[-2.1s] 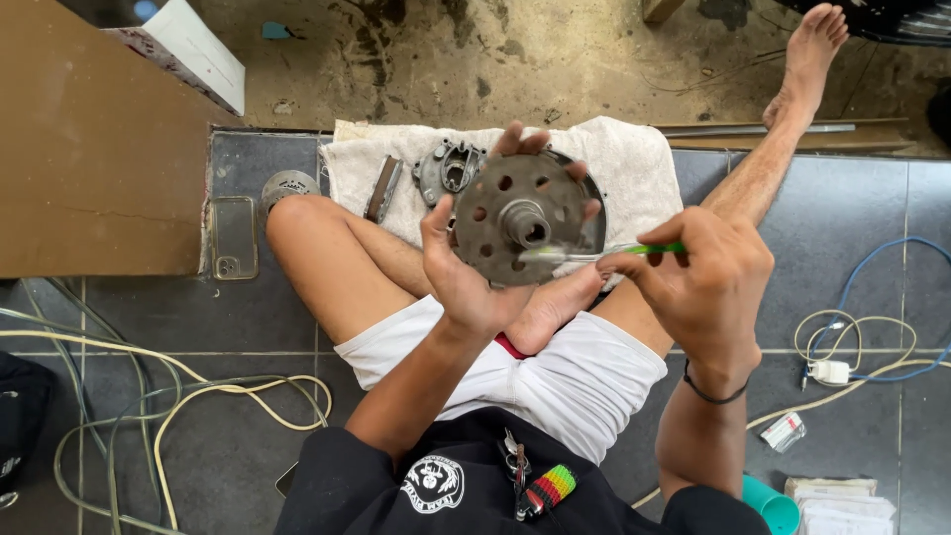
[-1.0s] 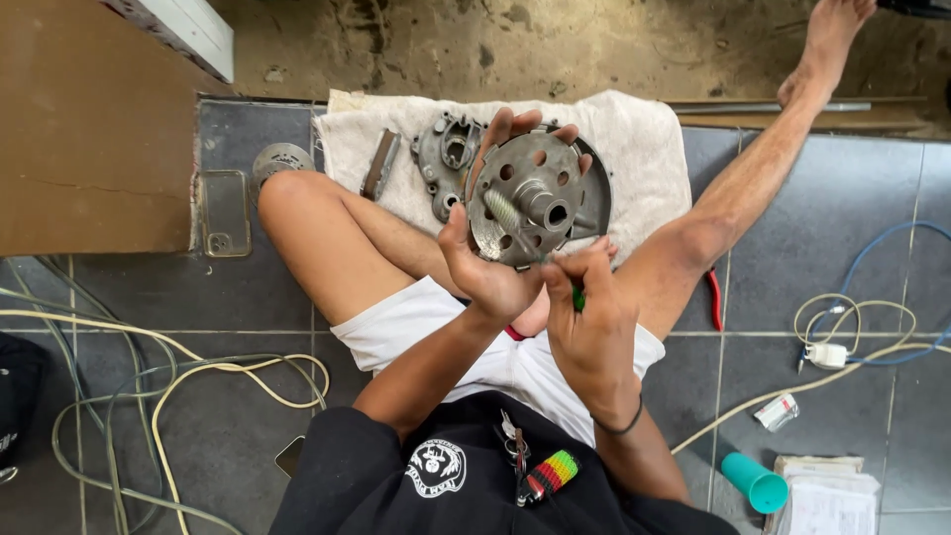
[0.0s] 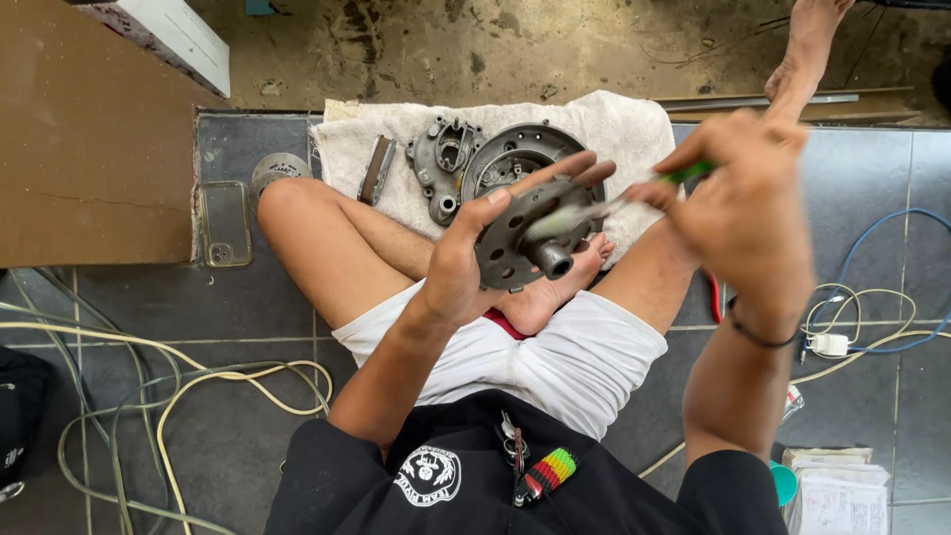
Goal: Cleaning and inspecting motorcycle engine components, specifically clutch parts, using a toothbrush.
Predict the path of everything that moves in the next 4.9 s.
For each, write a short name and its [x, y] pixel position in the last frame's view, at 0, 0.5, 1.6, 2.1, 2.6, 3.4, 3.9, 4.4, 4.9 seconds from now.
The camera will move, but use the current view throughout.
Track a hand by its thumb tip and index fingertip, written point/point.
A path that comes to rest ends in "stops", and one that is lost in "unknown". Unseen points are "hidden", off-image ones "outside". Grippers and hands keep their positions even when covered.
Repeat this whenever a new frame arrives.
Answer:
green-handled toothbrush: [618, 202] [630, 190] [617, 183] [681, 145] [607, 205] [605, 211] [632, 119] [607, 143] [592, 207]
perforated clutch plate with shaft: [535, 235] [543, 246] [534, 245] [524, 236] [500, 193] [524, 206] [577, 200] [530, 199] [517, 197]
left hand: [504, 200]/[588, 158] [524, 211]/[599, 183] [513, 209]/[590, 180] [499, 202]/[571, 162] [437, 162]/[505, 93] [471, 177]/[523, 114] [476, 172]/[508, 124] [465, 149]/[516, 145] [449, 155]/[497, 144]
right hand: [619, 197]/[666, 176] [599, 210]/[644, 184] [570, 202]/[623, 180] [641, 168]/[703, 138] [627, 241]/[621, 200] [533, 256]/[581, 211] [564, 199]/[557, 186] [590, 176]/[582, 176] [600, 232]/[600, 220]

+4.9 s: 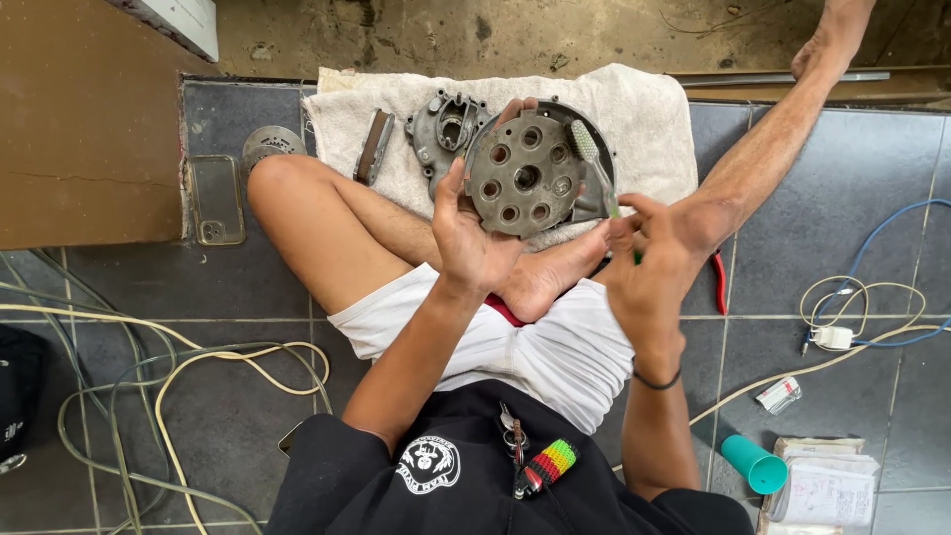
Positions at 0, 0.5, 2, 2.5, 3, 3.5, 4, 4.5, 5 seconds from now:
green-handled toothbrush: [606, 187] [576, 207] [565, 221] [564, 224] [616, 217] [622, 206] [579, 216] [579, 217] [529, 225]
perforated clutch plate with shaft: [526, 177] [535, 187] [517, 182] [511, 179] [514, 176] [509, 174] [496, 171] [490, 166] [462, 165]
left hand: [453, 129]/[506, 117] [452, 160]/[526, 127] [447, 166]/[504, 98] [442, 167]/[494, 92] [431, 160]/[504, 92] [417, 160]/[496, 89] [414, 165]/[477, 91] [406, 161]/[466, 89] [380, 163]/[431, 87]
right hand: [614, 215]/[615, 201] [589, 240]/[588, 226] [589, 260]/[586, 240] [586, 257]/[592, 242] [634, 221]/[644, 212] [628, 210]/[645, 195] [616, 214]/[605, 201] [635, 219]/[605, 203] [581, 223]/[558, 210]

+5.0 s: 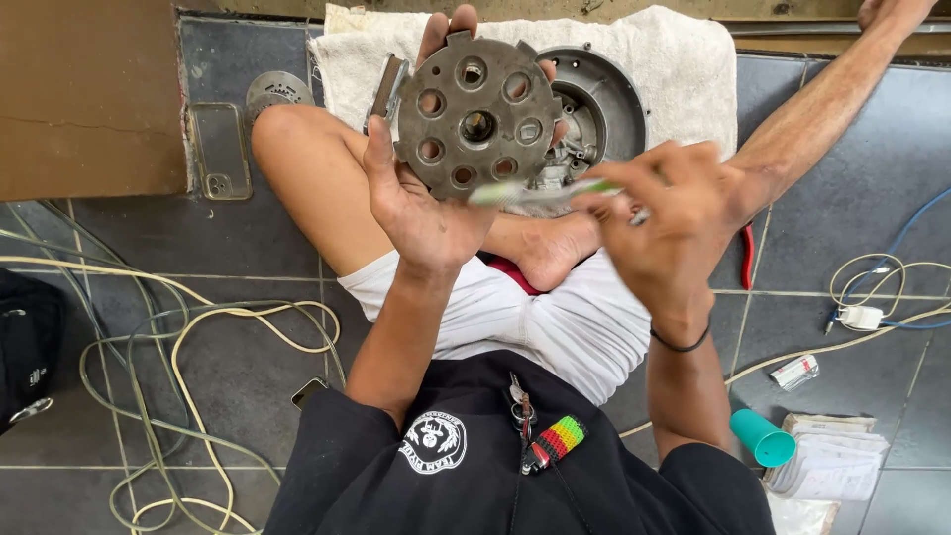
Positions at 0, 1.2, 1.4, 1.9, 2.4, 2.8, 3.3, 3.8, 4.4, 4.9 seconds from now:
green-handled toothbrush: [550, 193] [595, 209] [571, 189] [590, 165] [730, 97] [669, 89] [557, 120] [549, 93] [662, 71] [715, 122]
perforated clutch plate with shaft: [477, 122] [551, 178] [527, 161] [527, 165] [637, 116] [612, 104] [563, 87] [548, 79] [560, 86] [560, 86]
metal disc with splined gear hub: hidden hidden hidden hidden hidden hidden hidden [267, 97] [271, 102] [223, 94]
left hand: [383, 117]/[444, 25] [500, 153]/[568, 121] [478, 144]/[540, 108] [479, 130]/[552, 105] [234, 61]/[240, 56] [265, 118]/[214, 63] [253, 123]/[234, 76] [249, 126]/[238, 81] [272, 121]/[240, 92] [233, 87]/[201, 63]
right hand: [607, 193]/[584, 177] [616, 213]/[626, 199] [586, 194]/[600, 175] [550, 189]/[571, 159] [690, 107]/[684, 130] [648, 100]/[654, 132] [577, 94]/[579, 91] [571, 77]/[564, 75] [650, 76]/[648, 78] [690, 124]/[676, 128]

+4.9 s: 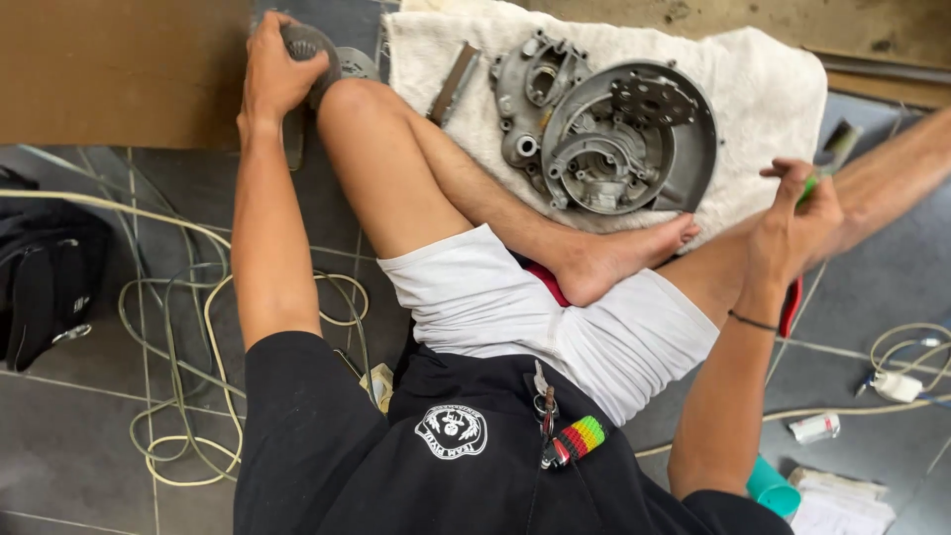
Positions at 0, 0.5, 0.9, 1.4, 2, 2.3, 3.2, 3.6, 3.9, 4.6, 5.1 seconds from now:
green-handled toothbrush: [825, 163] [671, 127] [746, 187] [733, 210] [672, 201] [659, 205] [658, 230] [662, 243] [626, 252] [641, 246] [645, 245]
metal disc with splined gear hub: [309, 62] [525, 94] [608, 156] [624, 191] [609, 184] [616, 198] [585, 169] [581, 163] [592, 163] [594, 156] [595, 156]
left hand: [320, 56]/[293, 29] [513, 62]/[517, 55] [593, 167]/[603, 131] [632, 225]/[641, 175] [615, 211]/[611, 182] [624, 232]/[618, 196] [583, 191]/[576, 166] [582, 178]/[576, 160] stops
right hand: [796, 162]/[775, 163] [564, 131]/[571, 102] [647, 169]/[637, 170] [659, 183]/[651, 171] [693, 210]/[672, 214] [678, 214]/[662, 226] [680, 238]/[665, 254] [664, 255]/[664, 255] [660, 261]/[662, 258] [652, 263]/[665, 254] [662, 263]/[671, 253]

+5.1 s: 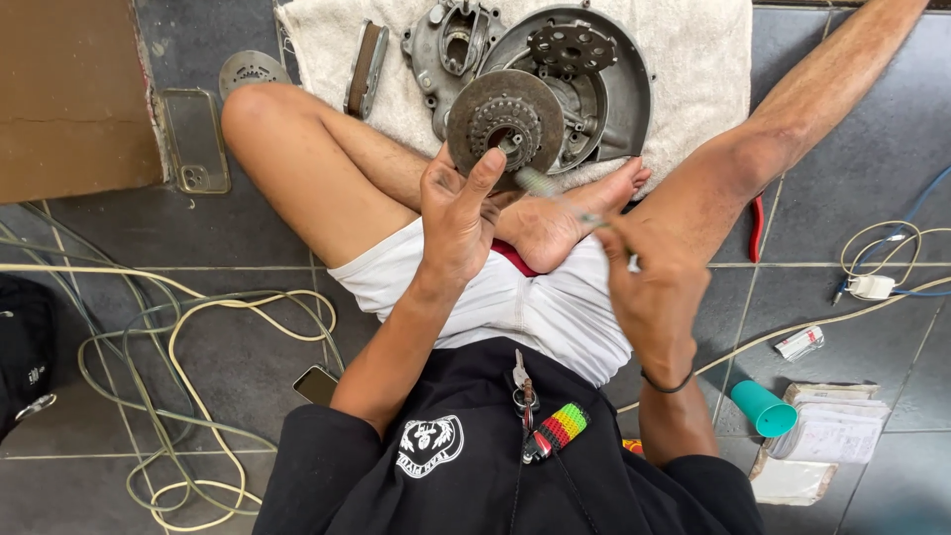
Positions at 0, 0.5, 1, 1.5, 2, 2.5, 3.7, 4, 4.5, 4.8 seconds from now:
green-handled toothbrush: [576, 211] [571, 217] [539, 219] [581, 210] [573, 201] [602, 203] [656, 171] [691, 162] [635, 187] [634, 179]
metal disc with splined gear hub: [505, 128] [520, 131] [531, 139] [523, 131] [557, 143] [539, 127] [567, 139] [566, 139] [566, 136] [558, 126]
left hand: [499, 151]/[492, 133] [523, 157]/[510, 141] [534, 158]/[521, 142] [523, 152]/[512, 138] [565, 163]/[551, 144] [548, 154]/[532, 125] [562, 183]/[561, 131] [560, 189]/[558, 134] [559, 183]/[552, 138] [552, 174]/[543, 122]
right hand: [595, 227]/[604, 214] [595, 226]/[598, 218] [578, 234]/[585, 224] [604, 225]/[609, 216] [593, 211]/[598, 204] [632, 209]/[634, 203] [646, 164]/[714, 119] [685, 150]/[757, 109] [634, 174]/[687, 149] [642, 161]/[690, 146]

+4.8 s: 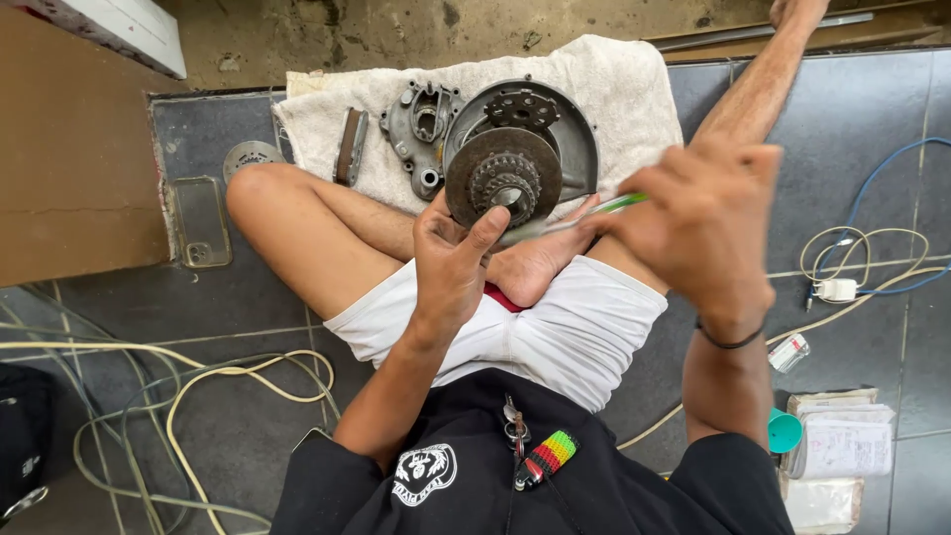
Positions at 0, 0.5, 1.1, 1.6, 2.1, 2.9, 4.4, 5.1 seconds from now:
green-handled toothbrush: [576, 218] [566, 234] [687, 192] [598, 209] [606, 201] [601, 204] [600, 211] [615, 208]
metal disc with splined gear hub: [504, 181] [517, 187] [542, 216] [548, 230] [541, 236] [539, 245] [532, 223] [526, 226]
left hand: [504, 219]/[493, 179] [519, 221]/[512, 184] [548, 264]/[541, 203] [560, 273]/[557, 229] [551, 277]/[553, 224] [549, 283]/[550, 236] [532, 268]/[535, 197] [518, 266]/[536, 200]
right hand: [580, 203]/[616, 188] [562, 228]/[606, 211] [634, 190]/[676, 186] [594, 207]/[633, 190] [603, 200]/[645, 177] [598, 197]/[641, 162] [610, 205]/[630, 197] [628, 203]/[634, 196]

